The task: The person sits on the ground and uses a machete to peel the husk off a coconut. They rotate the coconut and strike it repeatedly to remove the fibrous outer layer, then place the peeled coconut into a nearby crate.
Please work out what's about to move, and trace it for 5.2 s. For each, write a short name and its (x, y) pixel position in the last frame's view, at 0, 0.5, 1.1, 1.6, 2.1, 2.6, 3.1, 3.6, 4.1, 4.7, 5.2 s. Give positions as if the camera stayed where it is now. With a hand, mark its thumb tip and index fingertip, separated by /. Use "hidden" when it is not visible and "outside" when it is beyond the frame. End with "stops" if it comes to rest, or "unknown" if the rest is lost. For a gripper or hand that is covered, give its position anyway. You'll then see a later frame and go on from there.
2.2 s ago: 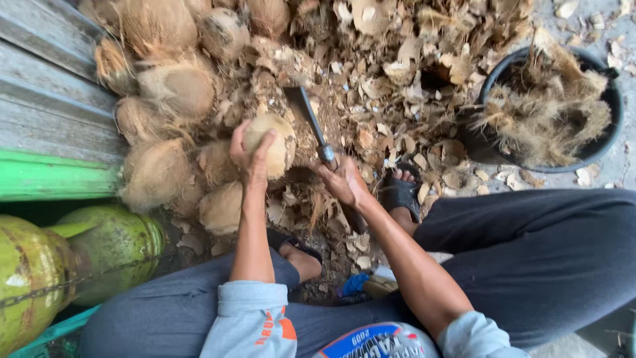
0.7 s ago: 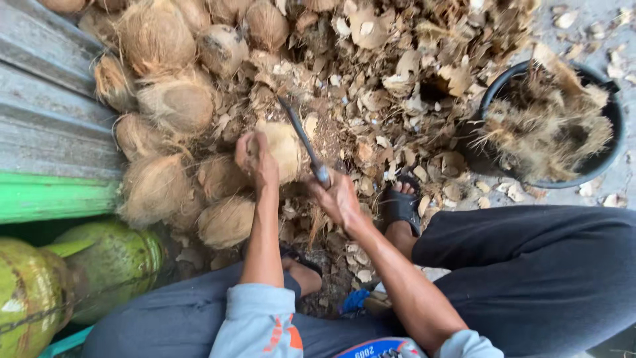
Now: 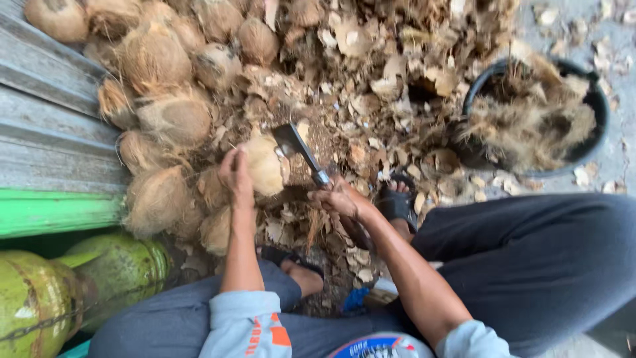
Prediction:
pale dehusked coconut: (260, 165) (262, 168) (261, 167) (262, 171) (259, 175) (262, 172) (266, 158) (264, 163) (268, 162) (263, 184) (272, 160)
broad-bladed machete: (312, 164) (309, 147) (291, 166) (292, 156) (301, 168) (320, 139) (350, 120) (314, 156) (303, 155) (311, 164) (300, 159)
left hand: (240, 148)/(245, 147) (243, 151)/(245, 149) (242, 145)/(247, 150) (252, 154)/(249, 157) (236, 161)/(235, 159) (250, 145)/(251, 151) (246, 140)/(247, 150) (245, 138)/(252, 154) (249, 136)/(254, 142) (243, 153)/(247, 155) (249, 135)/(256, 150)
right hand: (311, 194)/(320, 199) (295, 180)/(309, 191) (289, 187)/(297, 192) (295, 185)/(305, 192) (302, 193)/(309, 190) (313, 169)/(324, 178) (315, 163)/(324, 178) (301, 175)/(307, 187) (301, 180)/(310, 191) (307, 182)/(316, 187) (299, 184)/(314, 194)

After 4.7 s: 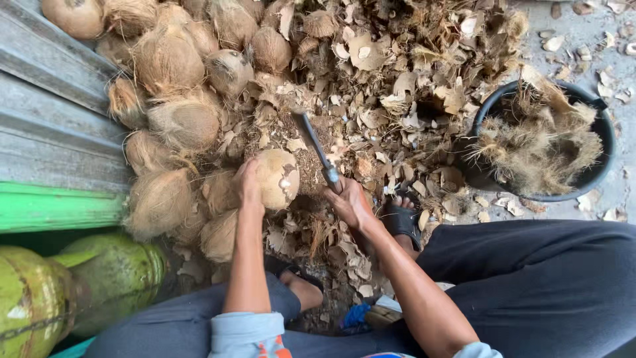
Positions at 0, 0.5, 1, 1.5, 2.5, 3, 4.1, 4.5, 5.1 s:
pale dehusked coconut: (272, 179) (282, 155) (278, 156) (280, 160) (281, 148) (283, 145) (273, 159) (269, 161) (274, 160)
broad-bladed machete: (324, 161) (314, 156) (310, 158) (319, 163) (337, 145) (322, 152) (325, 151) (311, 159) (316, 156)
left hand: (255, 146)/(258, 148) (261, 128)/(266, 144) (263, 134)/(262, 144) (262, 134)/(266, 145) (274, 118)/(272, 136) (275, 117)/(273, 134) (254, 142)/(255, 137) (256, 137)/(255, 142) (260, 139)/(262, 143)
right hand: (318, 180)/(327, 185) (311, 181)/(325, 192) (311, 188)/(315, 197) (321, 189)/(321, 191) (323, 175)/(330, 188) (319, 179)/(329, 190) (323, 178)/(332, 184) (308, 188)/(315, 196) (308, 187)/(318, 199)

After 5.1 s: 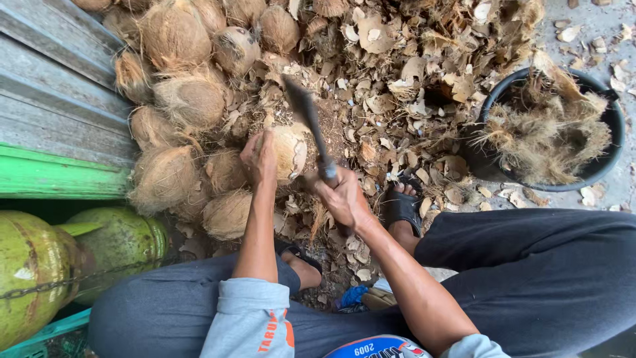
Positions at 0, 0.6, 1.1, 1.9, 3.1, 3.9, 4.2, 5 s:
pale dehusked coconut: (280, 153) (284, 150) (286, 150) (291, 141) (276, 155) (283, 143) (284, 150) (276, 156)
broad-bladed machete: (322, 150) (318, 158) (339, 140) (351, 132) (320, 163) (352, 134) (338, 144) (324, 155)
left hand: (267, 131)/(269, 136) (272, 123)/(270, 128) (283, 125)/(276, 129) (284, 122)/(279, 128) (265, 139)/(261, 138) (267, 131)/(269, 133) (271, 133)/(272, 134) (261, 130)/(257, 128)
right hand: (314, 181)/(323, 193) (319, 179)/(322, 188) (327, 173)/(332, 184) (333, 165)/(340, 178) (319, 194)/(326, 195) (324, 169)/(332, 186) (321, 179)/(325, 187) (322, 175)/(325, 172)

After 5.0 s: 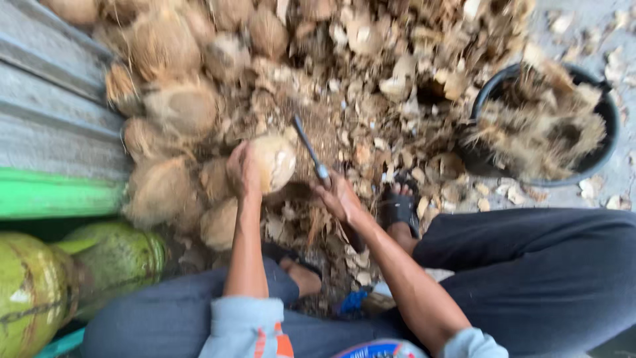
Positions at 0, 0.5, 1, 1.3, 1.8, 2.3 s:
pale dehusked coconut: (267, 163) (279, 164) (276, 157) stops
left hand: (251, 139)/(247, 137) (272, 147)/(261, 141) (259, 153)/(264, 142) (266, 146)/(268, 139) (272, 134)/(261, 133) (267, 139)/(257, 137)
right hand: (314, 180)/(317, 177) (320, 179)/(330, 178) (316, 180)/(325, 192) (314, 178)/(323, 188) (312, 182)/(317, 190) (319, 179)/(331, 177)

